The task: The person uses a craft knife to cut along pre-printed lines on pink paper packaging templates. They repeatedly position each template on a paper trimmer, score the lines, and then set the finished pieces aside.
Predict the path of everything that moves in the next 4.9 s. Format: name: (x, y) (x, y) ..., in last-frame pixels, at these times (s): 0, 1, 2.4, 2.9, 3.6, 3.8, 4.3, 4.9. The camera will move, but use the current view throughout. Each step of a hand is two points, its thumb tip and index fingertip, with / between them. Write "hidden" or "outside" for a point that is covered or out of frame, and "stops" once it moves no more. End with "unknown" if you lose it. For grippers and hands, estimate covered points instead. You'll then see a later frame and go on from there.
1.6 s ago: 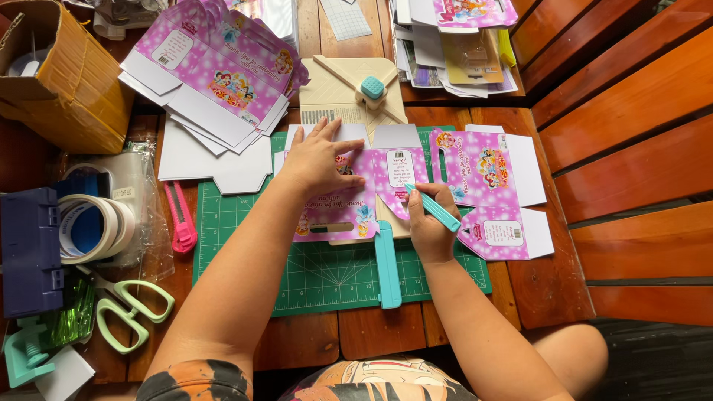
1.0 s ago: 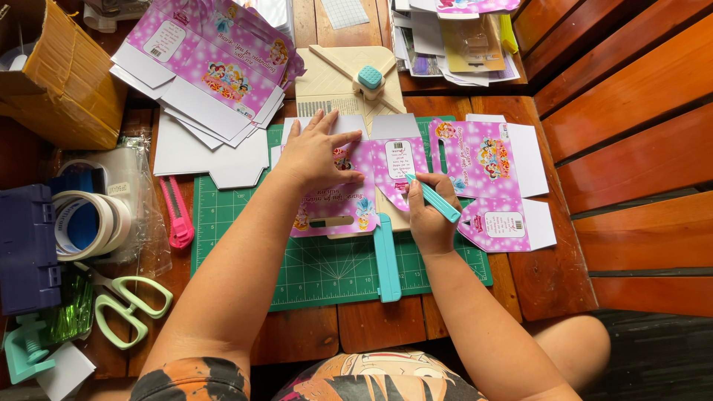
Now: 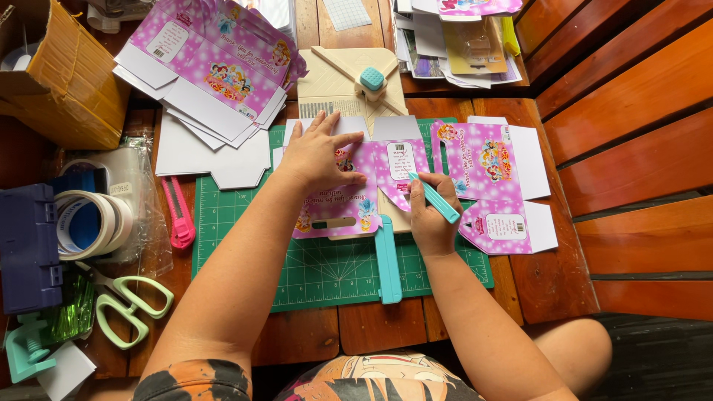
teal scoring knife: (436, 199) (434, 198) (441, 172) (408, 144) (405, 152) (410, 165) (414, 189) (461, 204)
left hand: (368, 181)/(363, 136) (367, 180)/(363, 136) (366, 180)/(365, 137) (364, 179)/(363, 136) (364, 183)/(363, 141) (365, 182)/(363, 140) (365, 181)/(362, 141) (349, 168)/(345, 149)
right hand: (417, 182)/(420, 178) (415, 181)/(418, 177) (419, 154)/(419, 150) (386, 136)/(385, 135) (388, 146)/(384, 144) (389, 158)/(384, 156) (392, 184)/(386, 180) (433, 187)/(433, 184)

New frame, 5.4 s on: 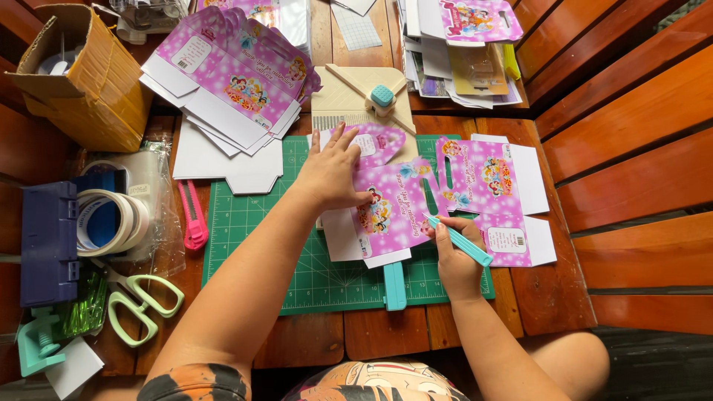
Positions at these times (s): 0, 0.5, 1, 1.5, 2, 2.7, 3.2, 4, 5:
teal scoring knife: (461, 242) (461, 245) (460, 245) (460, 244) (460, 245) (460, 245) (457, 185) (410, 132) (413, 150)
left hand: (372, 199)/(357, 168) (375, 208)/(367, 154) (375, 199)/(371, 145) (376, 207)/(373, 143) (378, 208)/(374, 144) (374, 208)/(373, 142) (375, 209)/(371, 146) (365, 196)/(375, 138) (360, 186)/(377, 135)
right hand: (439, 224)/(439, 221) (435, 228)/(435, 226) (434, 229)/(434, 228) (437, 227)/(437, 226) (436, 228)/(435, 227) (438, 229)/(436, 227) (434, 166)/(431, 164) (390, 124)/(388, 123) (394, 146)/(390, 143)

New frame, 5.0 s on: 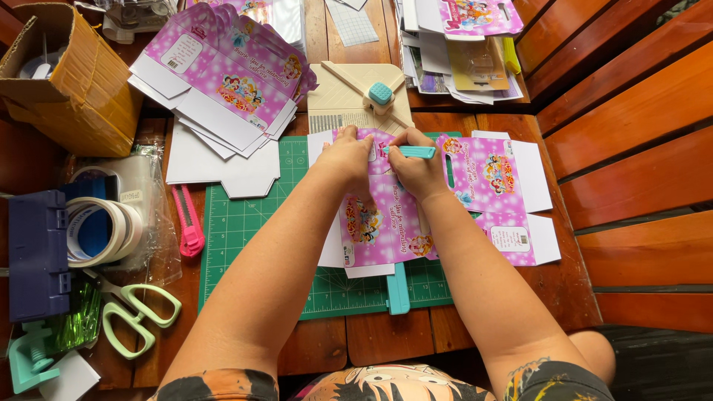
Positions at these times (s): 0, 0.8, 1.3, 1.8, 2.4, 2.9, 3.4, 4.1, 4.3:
teal scoring knife: (412, 151) (420, 189) (430, 244) (435, 282) (461, 249) (424, 204) stops
pink princess box template: (371, 198) (372, 199) (372, 199) (371, 198) (365, 194) (336, 163) stops
left hand: (359, 189)/(375, 137) (374, 210)/(371, 137) (376, 212)/(370, 139) (376, 211)/(371, 139) (369, 208)/(363, 136) (376, 198)/(378, 148) (379, 206)/(371, 154) (380, 209)/(373, 149) (381, 209)/(373, 149)
right hand: (393, 147)/(388, 144) (401, 184)/(395, 181) (408, 236)/(403, 235) (413, 269)/(409, 267) (433, 230)/(431, 226) (399, 195)/(398, 190) stops

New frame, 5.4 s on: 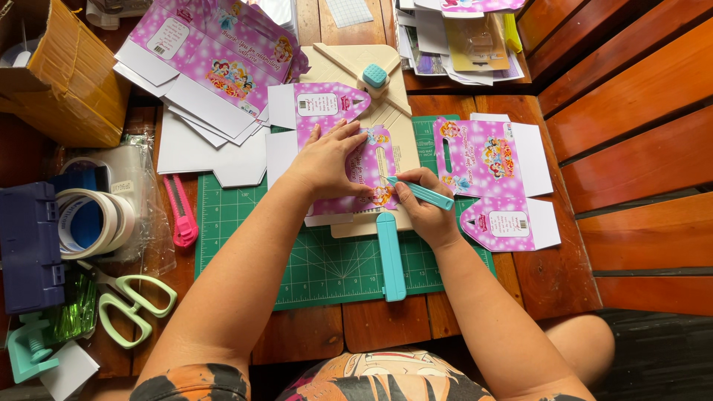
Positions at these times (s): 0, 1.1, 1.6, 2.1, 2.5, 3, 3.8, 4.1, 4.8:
teal scoring knife: (423, 194) (404, 134) (404, 137) (409, 151) (411, 156) (424, 197) (421, 206) (423, 220) (439, 225)
left hand: (372, 197)/(367, 135) (373, 201)/(365, 134) (374, 201)/(365, 133) (374, 203)/(364, 134) (374, 202)/(365, 133) (377, 200)/(366, 131) (376, 198)/(366, 131) (376, 199)/(366, 133) (354, 172)/(327, 127)
right hand: (396, 182)/(396, 179) (387, 123)/(384, 124) (389, 126)/(385, 126) (392, 142)/(388, 140) (393, 149)/(389, 147) (401, 184)/(399, 183) (399, 194)/(396, 194) (398, 209)/(395, 209) (412, 207)/(411, 208)

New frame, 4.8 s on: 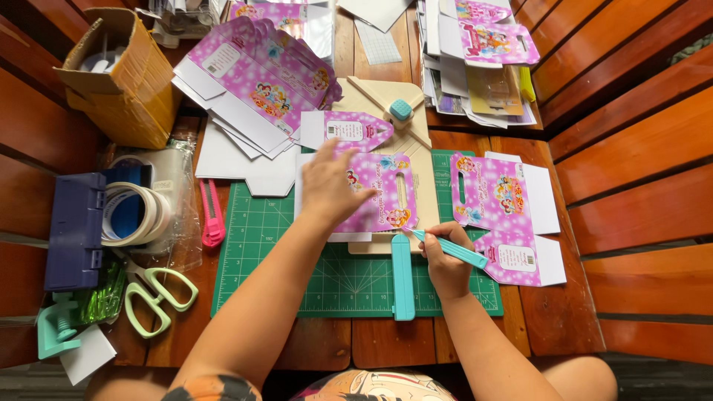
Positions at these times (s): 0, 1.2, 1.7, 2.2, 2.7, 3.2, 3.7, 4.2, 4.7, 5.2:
pink princess box template: (355, 175) (251, 92) (265, 88) stops
pink princess box template: (507, 216) (507, 216) (507, 216) (512, 218) (571, 138) (336, 182) (331, 190) (341, 185) stops
left hand: (377, 192)/(357, 150) (270, 136)/(237, 117) (460, 180)/(456, 153) (465, 202)/(458, 155) (503, 77)/(523, 62) (356, 100)/(375, 85) (383, 187)/(372, 150) (395, 209)/(387, 157) (389, 209)/(385, 156) (389, 209)/(387, 155)

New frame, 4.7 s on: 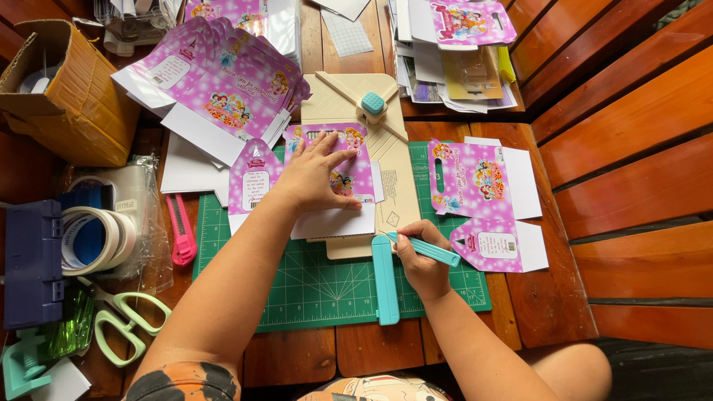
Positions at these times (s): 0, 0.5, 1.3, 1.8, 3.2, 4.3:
teal scoring knife: (426, 248) (427, 248) (428, 248) (434, 252) (407, 168) (416, 213)
left hand: (362, 208)/(356, 152) (363, 209)/(358, 152) (364, 208)/(359, 152) (364, 210)/(358, 153) (366, 211)/(370, 165) (367, 211)/(370, 164)
right hand: (399, 231)/(398, 232) (399, 231)/(398, 232) (401, 231)/(400, 232) (409, 230)/(408, 230) (389, 158)/(386, 156) (395, 206)/(392, 203)

